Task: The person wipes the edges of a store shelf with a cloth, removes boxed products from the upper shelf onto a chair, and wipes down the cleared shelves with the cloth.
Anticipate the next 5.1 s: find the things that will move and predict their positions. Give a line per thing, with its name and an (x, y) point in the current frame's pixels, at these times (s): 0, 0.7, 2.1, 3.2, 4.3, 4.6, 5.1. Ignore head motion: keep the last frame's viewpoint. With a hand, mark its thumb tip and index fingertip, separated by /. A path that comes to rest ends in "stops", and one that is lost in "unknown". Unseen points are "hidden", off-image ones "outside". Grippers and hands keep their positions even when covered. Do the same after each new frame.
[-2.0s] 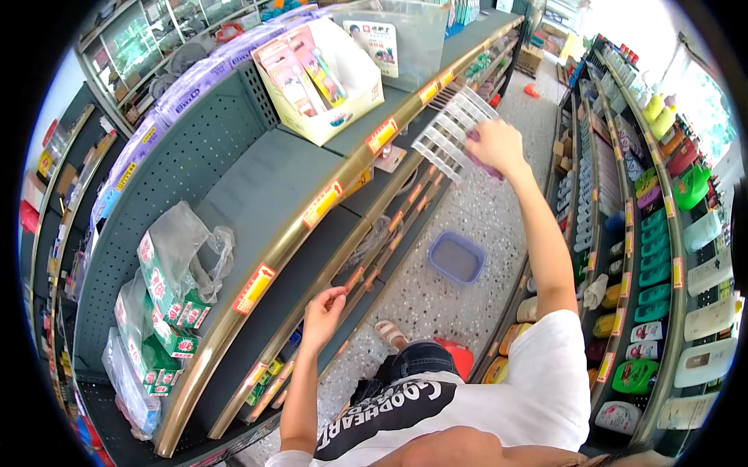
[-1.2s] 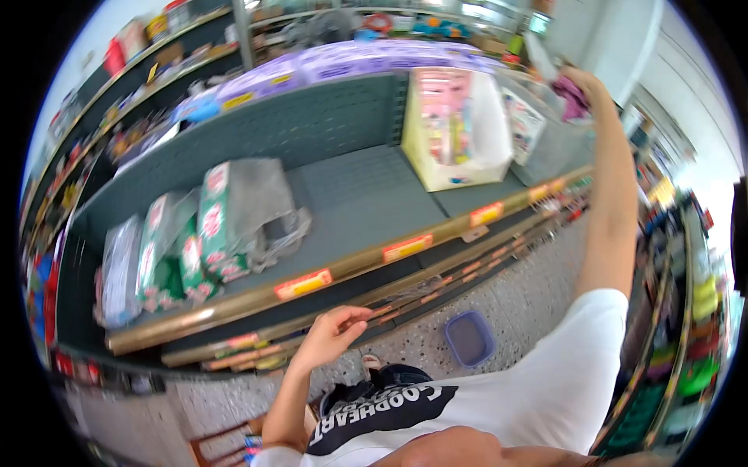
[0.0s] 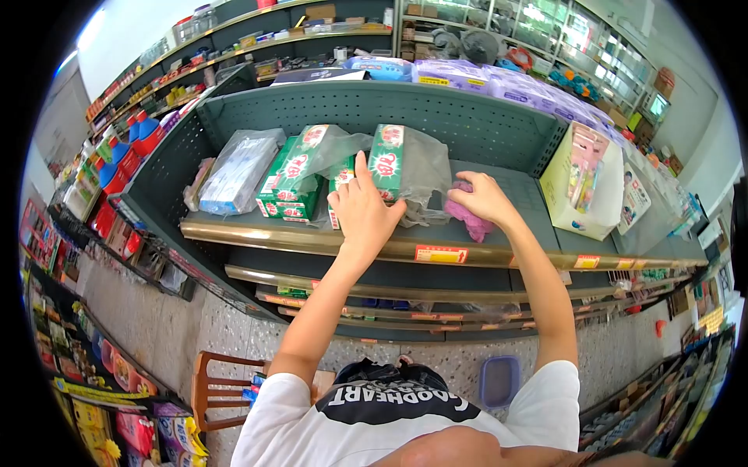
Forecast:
purple cloth: (467, 211) (455, 208) (303, 380) (332, 379) (318, 381) (300, 379) (301, 369)
green toothpaste boxes in plastic bag: (403, 172) (396, 178) (258, 430) (279, 424) (295, 428) (293, 424) (295, 419)
left hand: (397, 199)/(359, 153) (383, 183)/(329, 148) (256, 444)/(247, 456) (282, 425)/(280, 432) (271, 433)/(280, 428) (267, 427)/(275, 420) (268, 423)/(278, 417)
right hand: (451, 193)/(460, 176) (437, 185)/(436, 166) (287, 374)/(293, 375) (318, 377)/(324, 373) (310, 379)/(307, 372) (290, 377)/(287, 374) (292, 369)/(288, 367)

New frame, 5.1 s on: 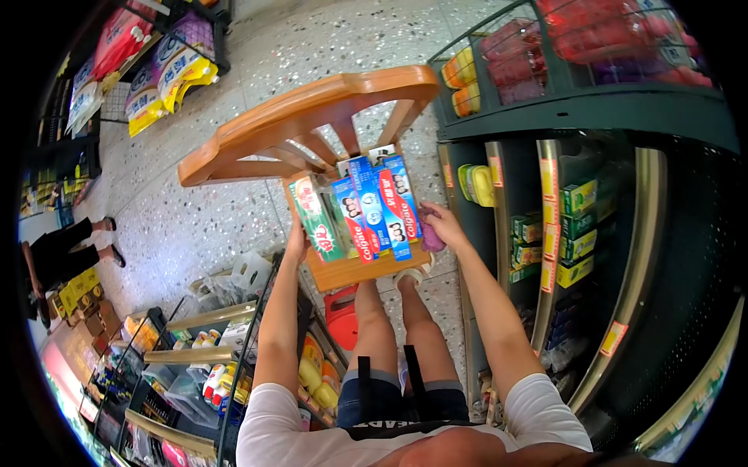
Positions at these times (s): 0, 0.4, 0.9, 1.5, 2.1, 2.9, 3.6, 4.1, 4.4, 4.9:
purple cloth: (431, 233) (481, 278) (643, 463) (677, 428) hidden (488, 454) (457, 362) (442, 322) (436, 305) (631, 438)
green toothpaste boxes in plastic bag: hidden hidden hidden hidden hidden (366, 378) (330, 213) (327, 214) (325, 212) (330, 218)
green toothpaste box: (684, 403) (684, 403) (684, 403) (692, 399) hidden (471, 374) (369, 240) (368, 230) (363, 226) (363, 226)
stack of blue-red Colgate boxes: (376, 208) (393, 211) stops
left hand: (296, 210)/(314, 211) (294, 224)/(291, 225) unknown
right hand: (425, 219)/(419, 204) (482, 265)/(482, 246) (653, 457)/(654, 452) (679, 427)/(669, 429) unknown

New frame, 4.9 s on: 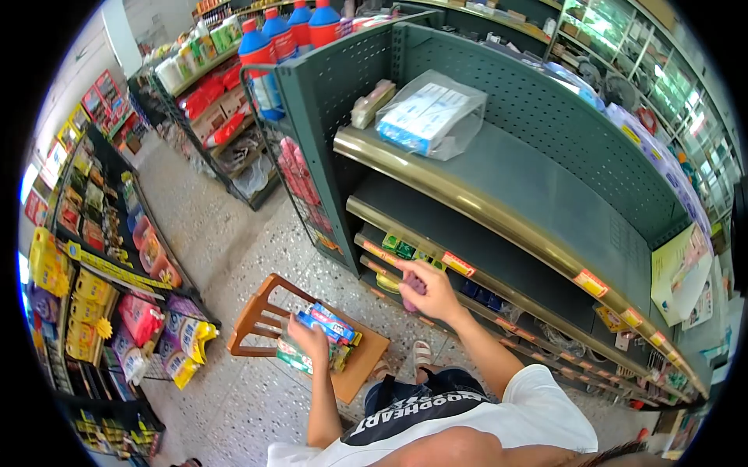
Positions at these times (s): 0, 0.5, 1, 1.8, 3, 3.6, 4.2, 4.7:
purple cloth: (411, 291) (506, 297) (515, 291) (395, 299) (358, 334) (359, 327) (423, 277) (489, 284)
blue-white boxes in plastic bag: (429, 114) (440, 112) (436, 106) (215, 366) (301, 369) stops
left hand: (313, 326)/(292, 314) (439, 152)/(388, 94) (424, 129)/(394, 78) (235, 406)/(202, 408) (322, 379)/(320, 384) (319, 386)/(313, 398) (338, 175)/(323, 161) (368, 110)/(354, 107)
right hand: (401, 287)/(398, 265) (499, 284)/(504, 264) (508, 278)/(512, 259) (382, 293)/(374, 281) (353, 334)/(347, 328) (352, 326)/(346, 318) (412, 269)/(413, 255) (484, 270)/(486, 259)

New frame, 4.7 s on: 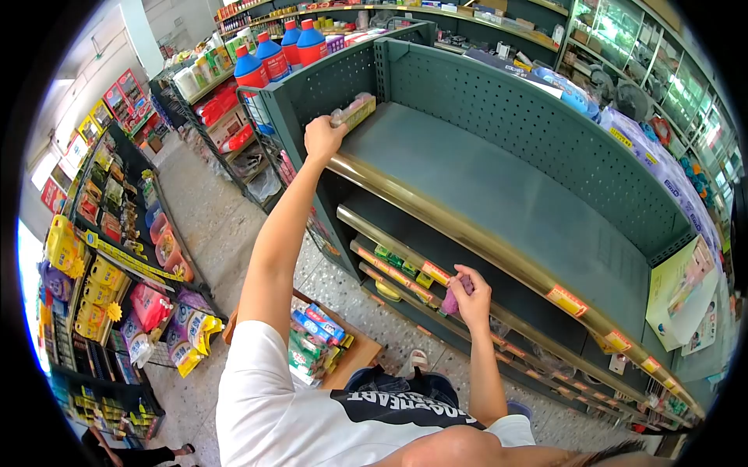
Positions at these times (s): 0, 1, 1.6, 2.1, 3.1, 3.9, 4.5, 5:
purple cloth: (457, 294) (351, 310) (393, 318) (433, 329) (469, 313) (440, 219) (354, 167) (312, 155)
small plastic-wrapped yellowish box: (354, 113) (283, 342) (303, 342) hidden hidden hidden hidden hidden
left hand: (346, 125)/(335, 122) (296, 359)/(292, 366) (321, 349)/(308, 354) (376, 308)/(382, 298) (474, 300)/(458, 299) (358, 189)/(367, 189) (353, 187)/(359, 186) (325, 198)/(334, 192)
right hand: (452, 280)/(456, 269) (341, 304)/(339, 293) (386, 307)/(387, 296) (432, 325)/(445, 302) (481, 315)/(472, 302) (445, 235)/(436, 215) (355, 186)/(352, 168) (316, 169)/(315, 155)

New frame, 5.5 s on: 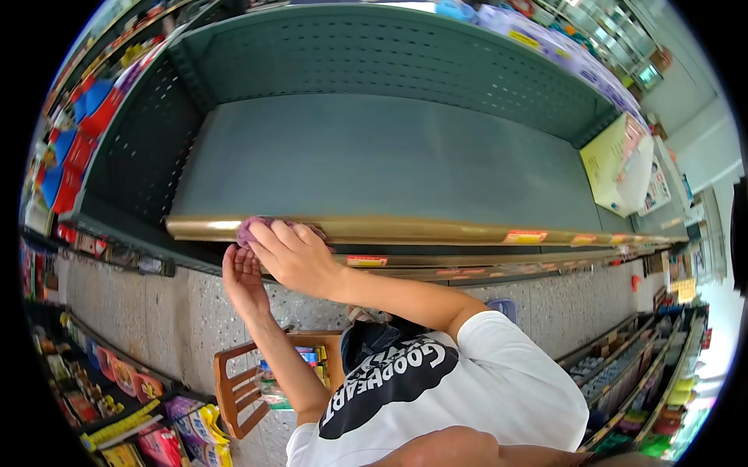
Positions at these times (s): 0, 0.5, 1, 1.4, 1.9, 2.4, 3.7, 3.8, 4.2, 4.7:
purple cloth: (259, 231) (445, 233) (561, 238) (600, 239) (591, 263) (441, 79) (158, 210) (158, 211) (191, 205) (174, 202)
left hand: (223, 257)/(233, 243) (257, 241)/(275, 228) (272, 247)/(291, 228) (280, 237)/(290, 222) (263, 248)/(264, 236) (186, 244)/(189, 236) (185, 237)/(195, 222) stops
right hand: (267, 256)/(256, 234) (442, 251)/(442, 240) (557, 241)/(559, 239) (597, 241)/(601, 236) (601, 258)/(610, 248) (458, 91)/(430, 68) (172, 213)/(161, 212) (174, 213)/(163, 213) (211, 203)/(196, 208) (191, 198)/(177, 197)

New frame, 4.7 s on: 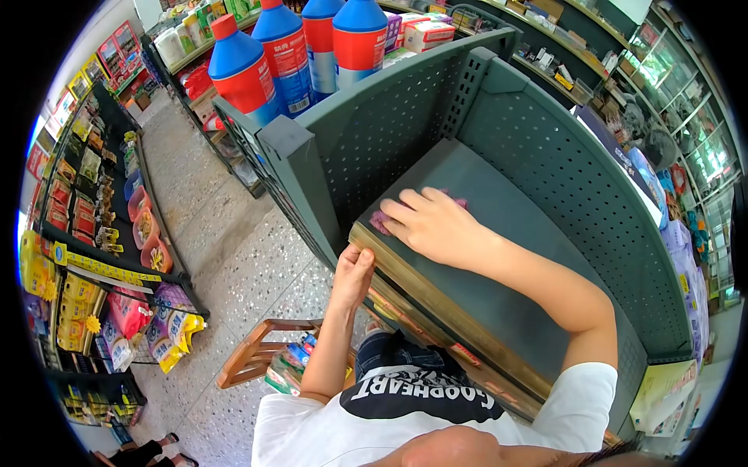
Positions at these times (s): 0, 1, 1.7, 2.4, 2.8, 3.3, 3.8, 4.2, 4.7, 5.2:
purple cloth: (386, 218) (435, 255) (387, 192) (454, 239) (430, 213) (400, 182) (460, 219) (449, 203) (409, 169) (469, 200)
right hand: (409, 233)/(391, 216) (459, 270)/(449, 258) (404, 205)/(388, 189) (471, 253)/(461, 240) (448, 227)/(437, 214) (417, 194)/(405, 181) (475, 232)/(467, 223) (461, 216)/(455, 206) (422, 181)/(413, 169) (481, 213)/(475, 204)

